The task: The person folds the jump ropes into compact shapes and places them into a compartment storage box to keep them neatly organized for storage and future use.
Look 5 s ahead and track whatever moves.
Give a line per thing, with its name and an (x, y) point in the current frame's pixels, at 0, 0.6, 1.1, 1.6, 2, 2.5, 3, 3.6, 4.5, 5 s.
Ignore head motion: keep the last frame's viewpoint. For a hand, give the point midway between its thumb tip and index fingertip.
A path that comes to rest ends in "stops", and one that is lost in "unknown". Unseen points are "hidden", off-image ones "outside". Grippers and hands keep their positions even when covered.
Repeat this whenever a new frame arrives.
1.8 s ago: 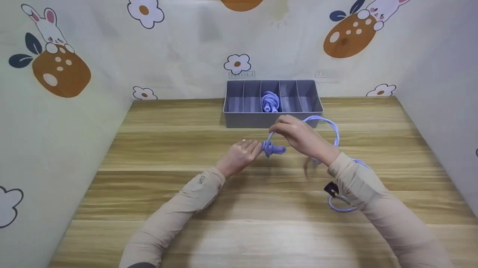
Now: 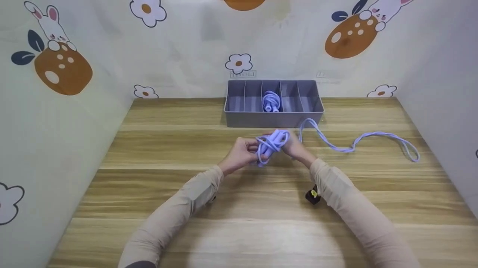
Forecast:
light blue jump rope: (272, 145) (263, 140) (260, 136) (251, 126) (248, 127) (257, 138) (266, 146) (275, 155) (281, 160) (283, 156)
left hand: (263, 156) (256, 149) (252, 147) (244, 139) (241, 138) (248, 146) (256, 154) (262, 161) (269, 165) (270, 161)
right hand: (268, 140) (267, 154) (266, 158) (275, 163) (283, 158) (275, 154) (275, 141) (278, 133) (275, 132) (272, 135)

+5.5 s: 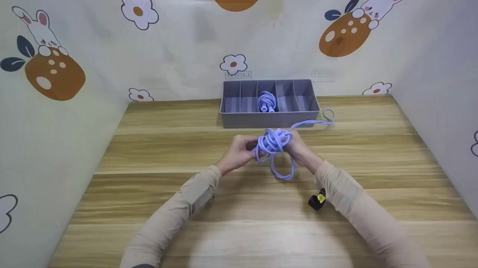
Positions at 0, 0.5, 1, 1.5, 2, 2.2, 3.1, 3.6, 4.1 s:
light blue jump rope: (272, 142) (267, 135) (265, 137) (271, 142) (272, 142) (273, 145) (266, 136) (262, 129) (265, 133)
left hand: (263, 151) (257, 146) (256, 148) (262, 155) (266, 155) (266, 156) (256, 148) stops
right hand: (267, 137) (262, 150) (274, 156) (275, 157) (273, 161) (275, 161) (277, 161) (275, 164) (277, 166)

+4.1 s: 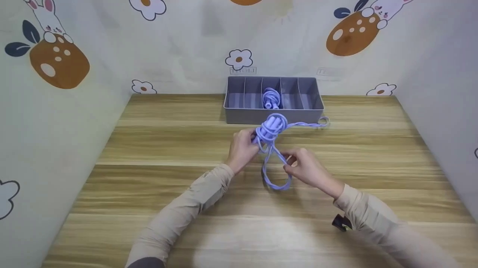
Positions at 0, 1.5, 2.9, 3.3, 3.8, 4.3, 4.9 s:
light blue jump rope: (270, 130) (279, 148) (280, 135) (272, 129) (268, 125) (264, 120) (251, 112)
left hand: (257, 142) (263, 152) (272, 145) (263, 141) (258, 138) (256, 134) (247, 126)
right hand: (280, 163) (285, 145) unknown

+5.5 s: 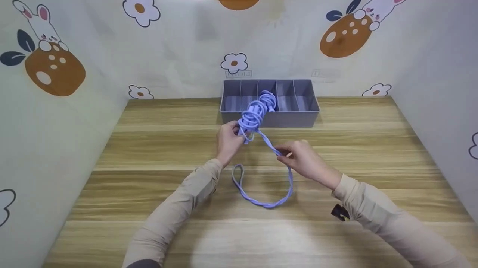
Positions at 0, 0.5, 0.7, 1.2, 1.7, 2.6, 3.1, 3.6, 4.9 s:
light blue jump rope: (252, 119) (256, 123) (257, 125) (259, 130) (261, 141) (276, 151) (276, 150) (271, 138) (260, 126)
left hand: (244, 131) (244, 138) (244, 139) (247, 143) (250, 150) (260, 155) (264, 156) (262, 148) (251, 138)
right hand: (272, 156) (272, 153) (273, 150) (271, 143) (270, 141) (270, 137) (267, 136) (264, 132) (266, 151)

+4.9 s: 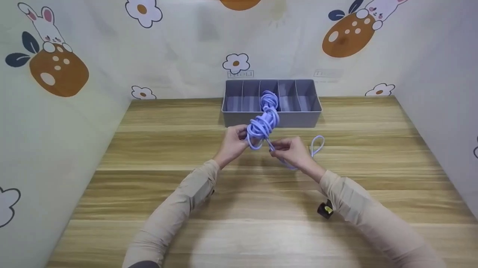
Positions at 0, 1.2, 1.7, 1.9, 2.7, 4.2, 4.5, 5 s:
light blue jump rope: (262, 126) (255, 122) (254, 126) (256, 127) (266, 147) (273, 149) (269, 145) (266, 139)
left hand: (253, 138) (247, 135) (244, 138) (244, 140) (254, 154) (263, 157) (259, 153) (256, 148)
right hand: (268, 151) (271, 167) (280, 168) (281, 161) (281, 141) (273, 144) (273, 155) (270, 159)

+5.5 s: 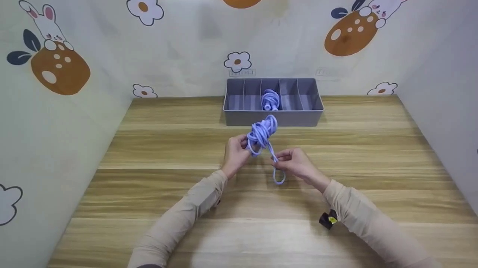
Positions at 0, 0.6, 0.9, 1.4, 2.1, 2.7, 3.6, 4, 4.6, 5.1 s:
light blue jump rope: (261, 134) (264, 139) (268, 149) (271, 157) (278, 158) (275, 153) (271, 149) (273, 153) (270, 155) (271, 161)
left hand: (253, 144) (255, 150) (258, 158) (264, 163) (267, 168) (265, 165) (260, 162) (262, 167) (260, 166) (258, 172)
right hand: (271, 164) (281, 150) (281, 159) (280, 155) (280, 134) (284, 130) (284, 138) (285, 138) (283, 141) (285, 148)

